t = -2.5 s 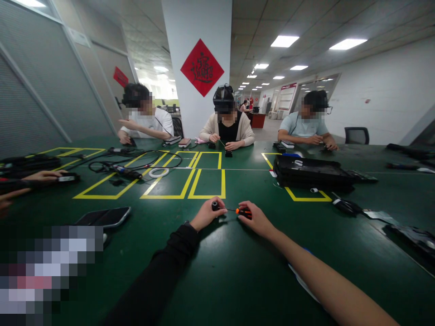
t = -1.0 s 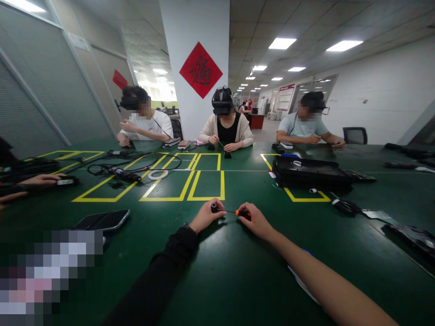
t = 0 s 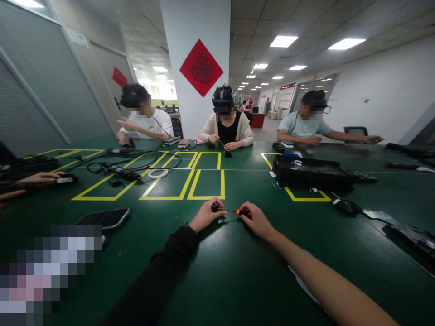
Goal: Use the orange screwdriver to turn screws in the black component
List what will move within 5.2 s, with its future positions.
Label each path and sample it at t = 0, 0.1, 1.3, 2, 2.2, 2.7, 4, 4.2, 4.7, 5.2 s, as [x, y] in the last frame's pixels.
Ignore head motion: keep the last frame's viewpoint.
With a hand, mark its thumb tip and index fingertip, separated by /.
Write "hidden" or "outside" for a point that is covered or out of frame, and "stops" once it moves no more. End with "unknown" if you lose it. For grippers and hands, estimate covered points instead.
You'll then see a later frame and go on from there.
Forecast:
right hand: [243, 216]/[240, 212] [242, 216]/[239, 211] [241, 213]/[239, 209] [241, 209]/[238, 206] [242, 207]/[237, 208] [241, 210]/[238, 208] [242, 210]/[239, 212] [242, 213]/[239, 210] stops

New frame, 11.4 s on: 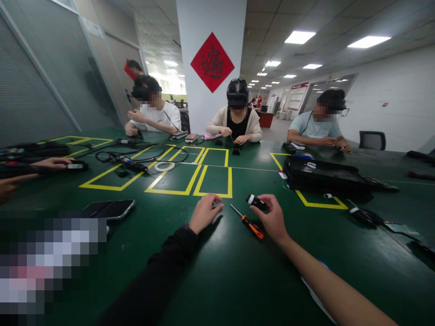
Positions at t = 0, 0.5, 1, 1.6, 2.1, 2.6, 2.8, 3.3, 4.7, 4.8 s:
black component with white label: [258, 203] [254, 207] [277, 209] [339, 216] [346, 214] [350, 213] stops
left hand: [226, 205]/[224, 201] [222, 213]/[220, 212] [222, 210]/[221, 211] [216, 202]/[217, 206] [216, 201]/[216, 204] [231, 199]/[230, 203] [237, 201]/[239, 204] [242, 205]/[243, 208] [257, 226]/[257, 227] [257, 226]/[256, 227]
right hand: [253, 208]/[258, 201] [252, 209]/[252, 203] [278, 213]/[277, 207] [334, 216]/[336, 210] [340, 214]/[343, 209] [298, 203]/[296, 198] [246, 204]/[242, 200] [245, 208]/[241, 208] [364, 218]/[364, 216] [362, 218]/[362, 215]

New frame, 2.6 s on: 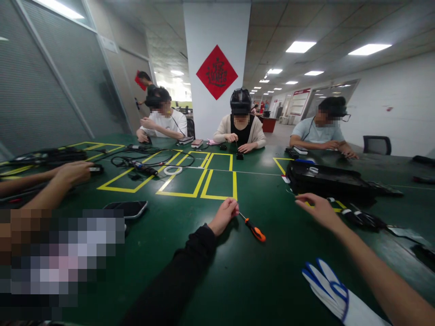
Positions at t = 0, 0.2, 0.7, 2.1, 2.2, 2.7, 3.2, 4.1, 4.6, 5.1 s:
left hand: [237, 201]/[236, 205] [243, 202]/[244, 205] [247, 206]/[248, 209] [262, 226]/[261, 227] stops
right hand: [299, 204]/[298, 200] [251, 205]/[247, 202] [250, 208]/[247, 208] [365, 220]/[365, 218] [363, 220]/[363, 218] [361, 220]/[358, 218] [356, 217]/[359, 219] [353, 217]/[356, 216] stops

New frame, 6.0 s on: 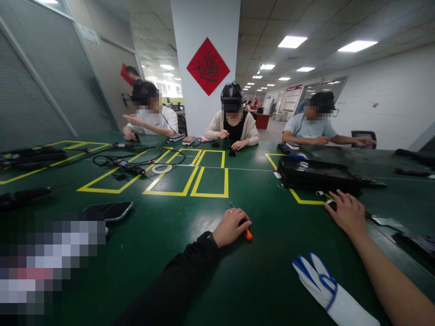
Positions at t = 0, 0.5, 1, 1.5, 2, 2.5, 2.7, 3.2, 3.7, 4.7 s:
orange and black screwdriver: [246, 232] [246, 232] [247, 230] [252, 244] [248, 226] [249, 226] [249, 226] [242, 207] [239, 207] [242, 212]
black component with white label: [332, 205] [337, 207] [321, 210] [236, 192] [166, 203] [170, 205] stops
bunch of black components: [338, 205] [346, 206] [327, 207] [241, 188] [172, 197] [176, 198] stops
black component with white label: hidden hidden hidden hidden hidden [182, 192] [182, 192] [182, 192] [182, 191] [231, 204]
left hand: [251, 222]/[251, 224] [251, 222]/[251, 224] [257, 233]/[259, 226] [263, 256]/[266, 234] [257, 246]/[265, 233] [258, 246]/[261, 227] [258, 234]/[254, 213] [242, 210]/[232, 187] [201, 194]/[191, 186] [230, 211]/[234, 202]
right hand: [328, 204]/[332, 194] [337, 205]/[354, 195] [318, 209]/[322, 201] [234, 191]/[239, 183] [161, 206]/[171, 193] [180, 183]/[185, 169] [219, 186]/[219, 183] [244, 211]/[238, 200] [243, 212]/[237, 204] [237, 215]/[233, 209]

